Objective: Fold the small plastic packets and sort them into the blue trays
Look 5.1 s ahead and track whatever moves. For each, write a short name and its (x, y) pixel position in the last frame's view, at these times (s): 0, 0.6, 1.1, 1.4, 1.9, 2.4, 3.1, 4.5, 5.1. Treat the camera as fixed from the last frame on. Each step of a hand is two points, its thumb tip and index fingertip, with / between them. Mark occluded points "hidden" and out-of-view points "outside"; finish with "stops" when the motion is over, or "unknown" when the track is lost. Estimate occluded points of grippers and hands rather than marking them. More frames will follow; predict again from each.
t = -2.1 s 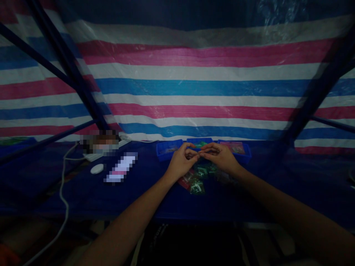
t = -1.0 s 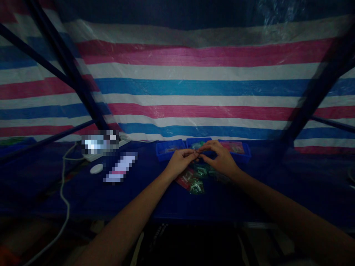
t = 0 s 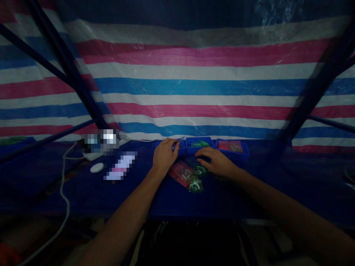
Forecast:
small clear plastic packet: hidden (193, 161) (192, 159) (192, 158) (198, 153) stops
left hand: (179, 144)/(180, 143) (178, 148)/(183, 149) (188, 152)/(193, 154) (188, 153)/(193, 154) (196, 156)/(197, 150) (197, 156)/(197, 155) (196, 156)/(195, 156) (197, 153)/(197, 153) (197, 153)/(196, 154)
right hand: (200, 161)/(195, 157) (199, 167)/(195, 166) (199, 168)/(193, 168) (199, 167)/(192, 166) (202, 154)/(200, 152) (201, 154)/(202, 146) (199, 156)/(198, 149) (201, 153)/(200, 152) (201, 153)/(200, 150)

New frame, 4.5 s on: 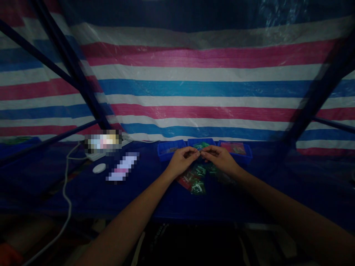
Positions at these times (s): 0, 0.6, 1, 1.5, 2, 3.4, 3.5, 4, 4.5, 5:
small clear plastic packet: (200, 153) (200, 154) (200, 153) (198, 155) (199, 154) (211, 145) (211, 145) (212, 144) (211, 145) (213, 141)
left hand: (199, 155)/(199, 155) (199, 155)/(198, 156) (199, 155)/(199, 156) (198, 155)/(198, 156) (200, 154)/(199, 156) (205, 167)/(204, 159) (206, 169)/(206, 160) (206, 175)/(206, 163) (203, 169)/(204, 160) (202, 166)/(204, 161)
right hand: (203, 155)/(202, 154) (203, 155)/(203, 151) (203, 156)/(202, 151) (201, 158)/(200, 152) (202, 158)/(201, 152) (211, 147)/(208, 144) (212, 147)/(209, 144) (213, 146)/(210, 144) (214, 147)/(207, 144) (214, 144)/(214, 137)

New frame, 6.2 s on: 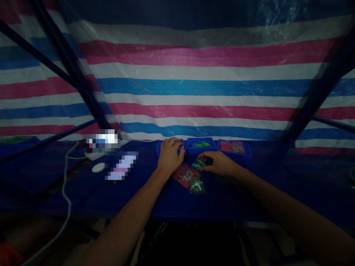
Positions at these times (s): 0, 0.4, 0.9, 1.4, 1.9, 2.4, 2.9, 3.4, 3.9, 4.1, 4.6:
green plastic packet: (199, 164) (201, 154) (202, 150) (200, 151) (199, 150) (201, 155) (200, 149) stops
left hand: (184, 148)/(185, 145) (198, 158)/(201, 151) (198, 155)/(198, 146) (200, 157)/(202, 152) (200, 157)/(198, 144) (197, 158)/(203, 153) (200, 155)/(198, 143) (204, 162)/(204, 150) (199, 155)/(199, 150) (200, 156)/(198, 144) (199, 157)/(202, 152)
right hand: (202, 170)/(197, 158) (203, 158)/(202, 148) (205, 153)/(206, 146) (206, 147)/(203, 149) (204, 154)/(203, 150) (204, 152)/(203, 150) (203, 154)/(203, 153) (203, 155)/(203, 150) (204, 153)/(203, 145) (204, 153)/(204, 152) (204, 152)/(203, 151)

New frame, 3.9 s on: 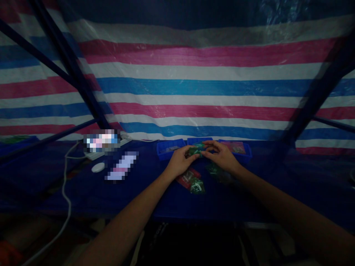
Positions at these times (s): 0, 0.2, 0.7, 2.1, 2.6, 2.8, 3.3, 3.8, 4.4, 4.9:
green plastic packet: (197, 150) (199, 149) (198, 150) (200, 150) (200, 152) (199, 149) (203, 149) (199, 149) (201, 151) (206, 149)
right hand: (204, 154)/(204, 146) (204, 153)/(204, 153) (204, 152)/(203, 151) (204, 154)/(204, 150) (206, 148)/(204, 147) (207, 146)/(205, 145) (207, 149)/(208, 147) (207, 147)/(207, 146) (205, 153)/(205, 149) (206, 152)/(206, 147)

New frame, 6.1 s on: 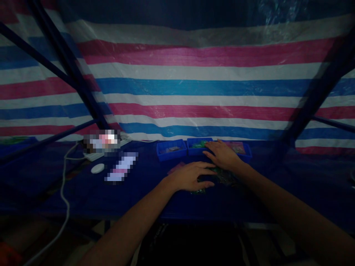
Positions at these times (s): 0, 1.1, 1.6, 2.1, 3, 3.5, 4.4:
bunch of clear and green packets: (224, 177) (214, 173) (205, 170) stops
left hand: (213, 187)/(221, 176) (218, 182)/(225, 175) (247, 196)/(247, 183) (217, 173)/(222, 173) (202, 156)/(201, 149) stops
right hand: (205, 154)/(203, 146) (211, 150)/(206, 140) (213, 147)/(208, 140) (213, 147)/(207, 140) (205, 154)/(205, 149) (204, 154)/(204, 148) (206, 151)/(207, 146)

